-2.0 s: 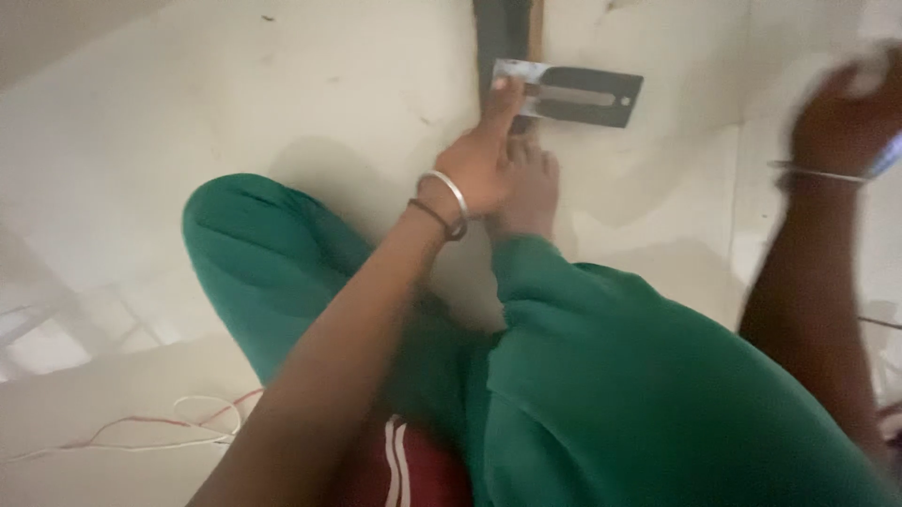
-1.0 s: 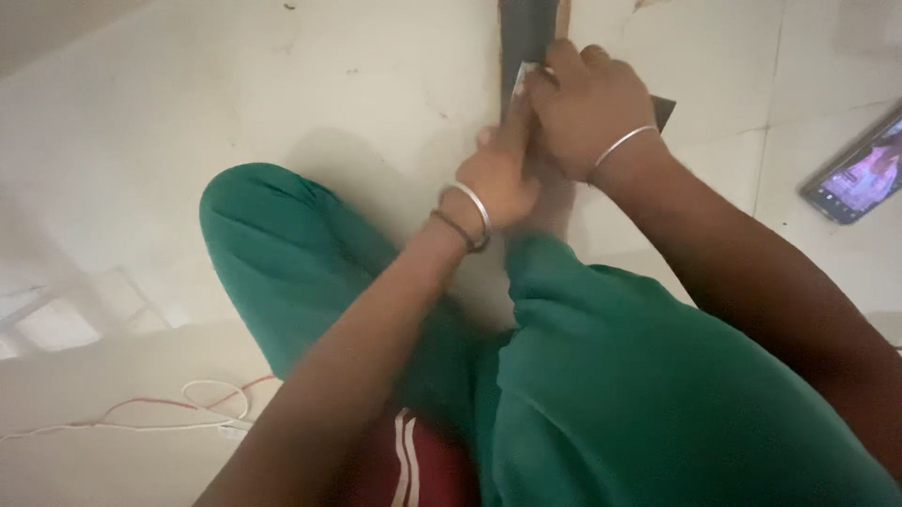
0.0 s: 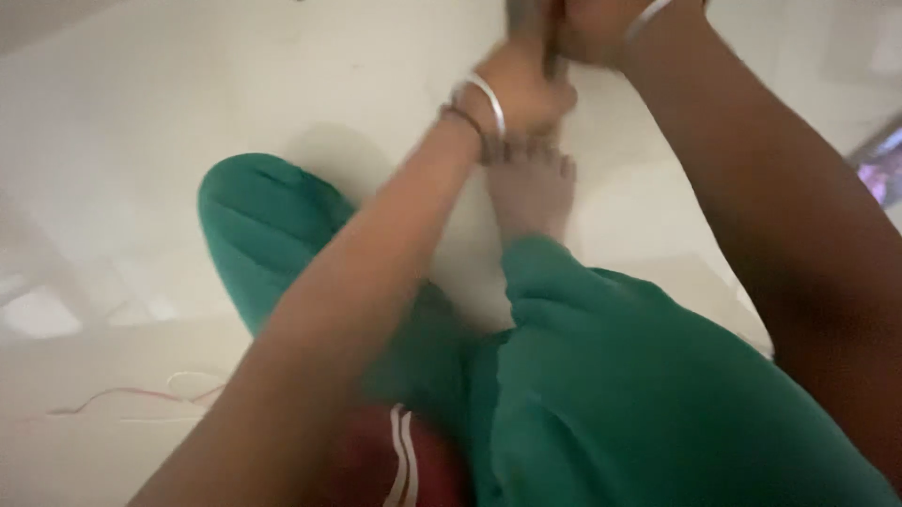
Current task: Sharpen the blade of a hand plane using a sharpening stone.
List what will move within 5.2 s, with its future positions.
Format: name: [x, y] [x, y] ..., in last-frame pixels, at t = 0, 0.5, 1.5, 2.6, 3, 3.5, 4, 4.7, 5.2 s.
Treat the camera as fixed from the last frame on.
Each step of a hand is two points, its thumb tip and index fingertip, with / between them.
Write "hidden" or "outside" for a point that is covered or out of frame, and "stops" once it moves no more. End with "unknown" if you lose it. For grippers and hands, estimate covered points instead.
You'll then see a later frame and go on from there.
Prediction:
slotted metal plane blade: [623, 22] [619, 19] outside [574, 92] outside outside [605, 17] [571, 123] [585, 138]
left hand: [566, 109]/[546, 25] [576, 129]/[544, 32] [575, 120]/[539, 33] [561, 173]/[521, 97] [591, 125]/[548, 93] [594, 113]/[550, 41] [575, 137]/[537, 38] [560, 210]/[515, 95] [570, 207]/[526, 93]

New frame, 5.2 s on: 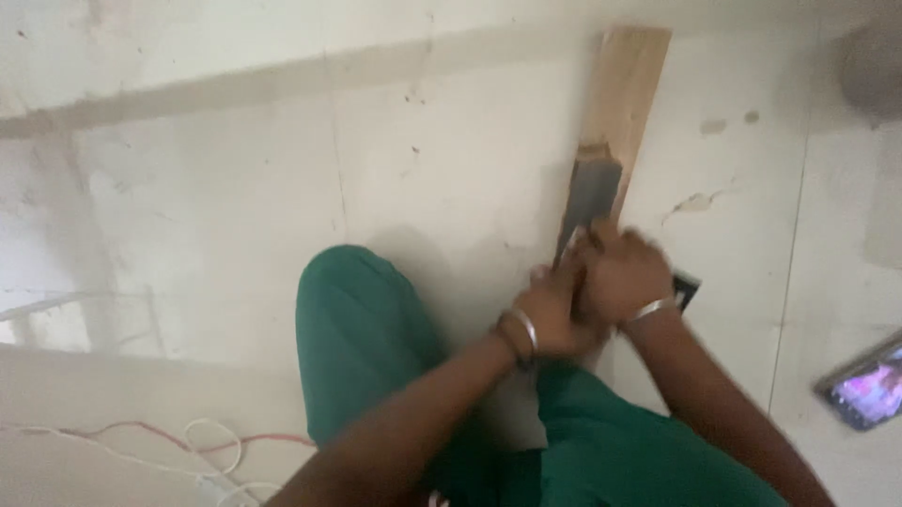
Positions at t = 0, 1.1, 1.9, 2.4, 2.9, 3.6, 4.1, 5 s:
slotted metal plane blade: [631, 272] [654, 180] [625, 246] [628, 248] [622, 250] [666, 159] [656, 159] [644, 175]
left hand: [612, 327]/[586, 227] [635, 262]/[601, 197] [608, 313]/[584, 227] [612, 308]/[583, 216] [598, 293]/[572, 212] [636, 218]/[601, 162] [621, 229]/[598, 181] [608, 254]/[582, 198]
right hand: [589, 264]/[590, 243] [597, 221]/[610, 185] [586, 250]/[589, 225] [589, 246]/[591, 221] [589, 250]/[588, 225] [607, 175]/[610, 150] [595, 165]/[603, 144] [587, 195]/[592, 166]

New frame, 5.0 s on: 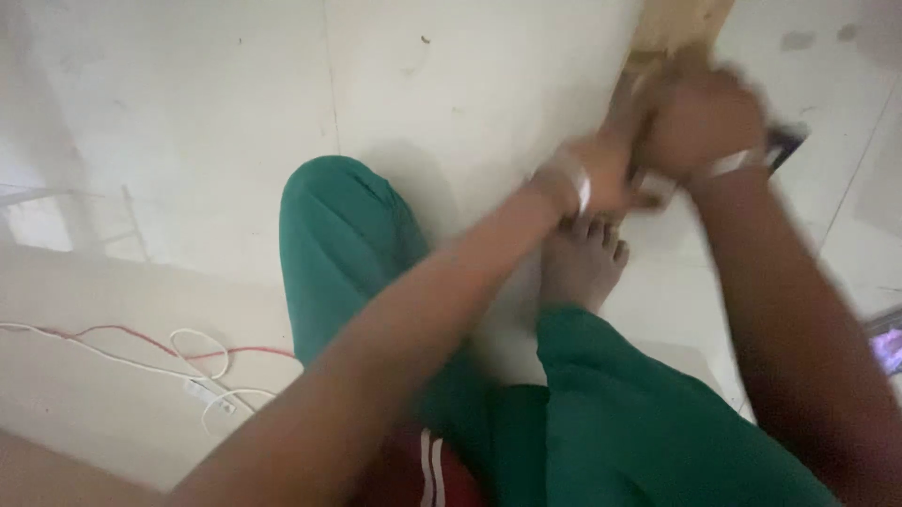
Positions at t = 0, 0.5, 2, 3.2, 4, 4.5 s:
slotted metal plane blade: [719, 127] [712, 139] [730, 162] [712, 125] [695, 151] [718, 137]
left hand: [655, 218]/[633, 146] [657, 219]/[641, 120] [668, 234]/[652, 159] [650, 215]/[636, 144] [646, 213]/[625, 159] [656, 220]/[642, 150]
right hand: [641, 143]/[654, 108] [641, 158]/[655, 120] [659, 181]/[680, 135] [640, 153]/[660, 125] [636, 137]/[651, 122] [651, 144]/[662, 128]

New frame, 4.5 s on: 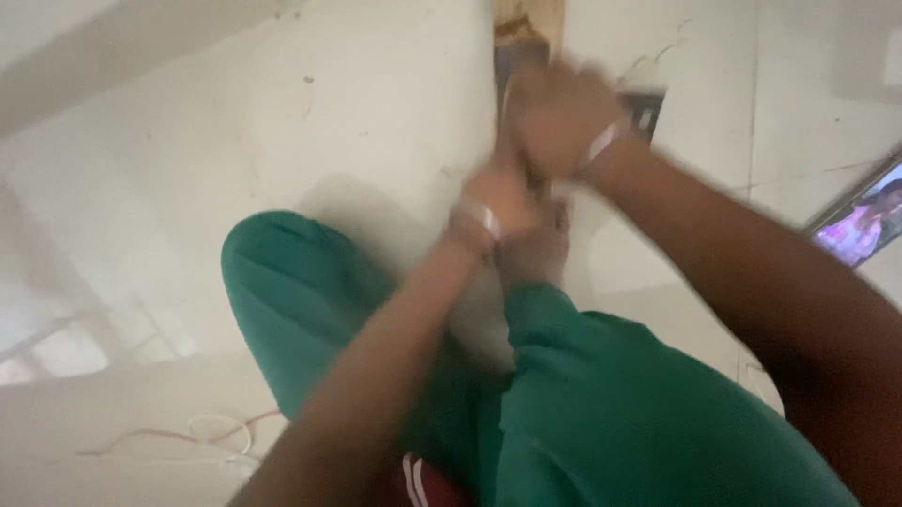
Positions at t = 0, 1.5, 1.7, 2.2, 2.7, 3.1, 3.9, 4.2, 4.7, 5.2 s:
slotted metal plane blade: [585, 107] [578, 96] [588, 78] [579, 92] [584, 115] [576, 99] [554, 189] [590, 120] [585, 134] [575, 155]
left hand: [559, 204]/[525, 139] [554, 183]/[503, 115] [557, 169]/[507, 89] [555, 179]/[508, 104] [553, 194]/[519, 151] [541, 163]/[513, 119] [526, 235]/[503, 175] [521, 184]/[514, 133] [523, 191]/[514, 154] [531, 215]/[513, 169]
right hand: [527, 134]/[532, 114] [525, 129]/[526, 96] [519, 115]/[523, 83] [520, 123]/[522, 86] [523, 120]/[530, 88] [529, 110]/[532, 73] [508, 173]/[519, 139] [513, 125]/[534, 83] [532, 136]/[541, 95] [528, 151]/[539, 110]

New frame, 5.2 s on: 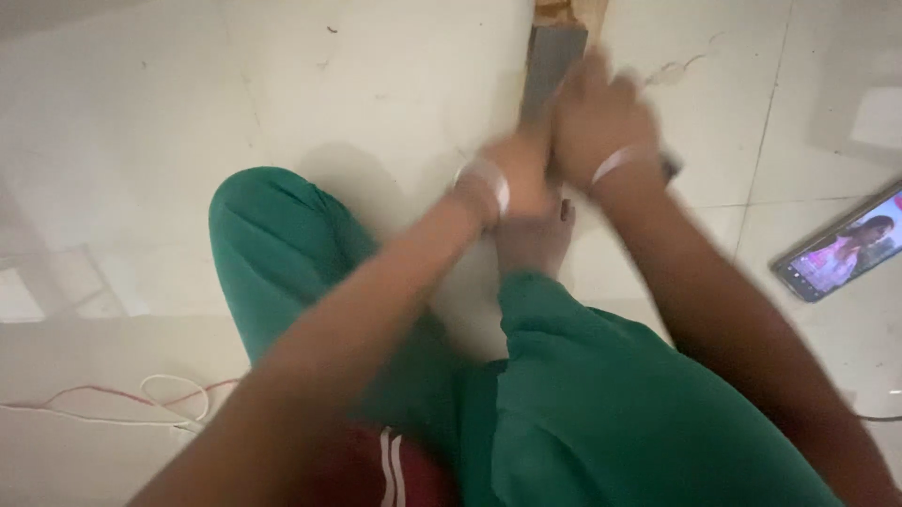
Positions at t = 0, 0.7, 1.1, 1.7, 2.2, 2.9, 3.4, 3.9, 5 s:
slotted metal plane blade: [612, 135] [611, 160] [589, 188] [614, 130] [623, 114] [646, 57] [643, 68] [657, 63] [589, 159]
left hand: [557, 190]/[545, 144] [566, 200]/[559, 146] [566, 233]/[554, 151] [575, 195]/[555, 106] [588, 175]/[561, 80] [611, 134]/[584, 71] [603, 144]/[582, 84] [589, 155]/[560, 75] [566, 208]/[550, 125]
right hand: [566, 123]/[584, 85] [568, 137]/[583, 105] [552, 158]/[571, 134] [566, 112]/[577, 93] [569, 125]/[587, 66] [590, 84]/[602, 34] [600, 87]/[616, 41] [586, 88]/[602, 55] [550, 144]/[565, 115]

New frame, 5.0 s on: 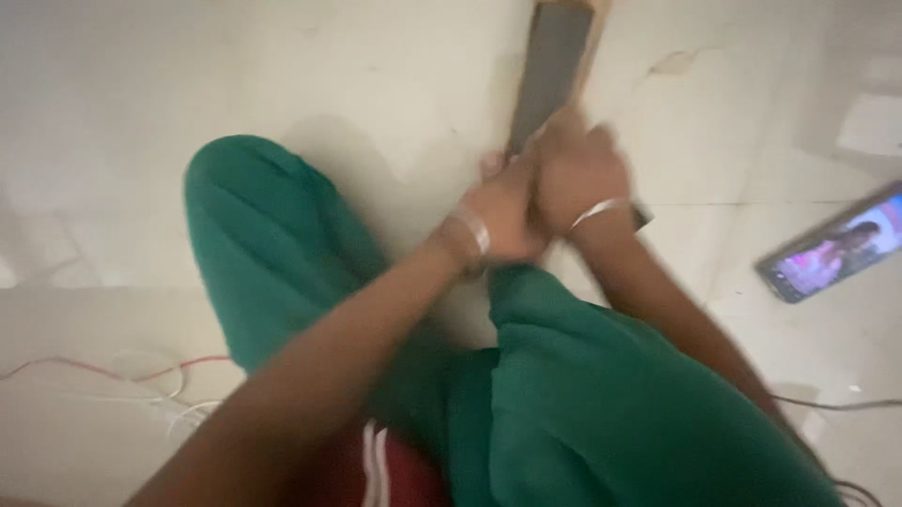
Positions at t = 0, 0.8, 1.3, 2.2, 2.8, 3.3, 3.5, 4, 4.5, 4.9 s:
slotted metal plane blade: [584, 180] [622, 77] [629, 69] [602, 113] [619, 70] [621, 68] [576, 175] [571, 181] [641, 115] [561, 252]
left hand: [557, 229]/[548, 143] [571, 146]/[572, 91] [566, 141]/[565, 60] [556, 175]/[549, 103] [571, 149]/[557, 99] [576, 141]/[557, 101] [539, 224]/[536, 145] [546, 232]/[535, 152] [544, 155]/[551, 64] [487, 188]/[493, 156]
right hand: [546, 160]/[563, 130] [572, 76]/[591, 64] [577, 50]/[596, 42] [554, 108]/[573, 62] [567, 69]/[590, 42] [579, 77]/[598, 46] [539, 152]/[546, 125] [539, 156]/[559, 120] [601, 84]/[612, 53] [586, 207]/[543, 217]

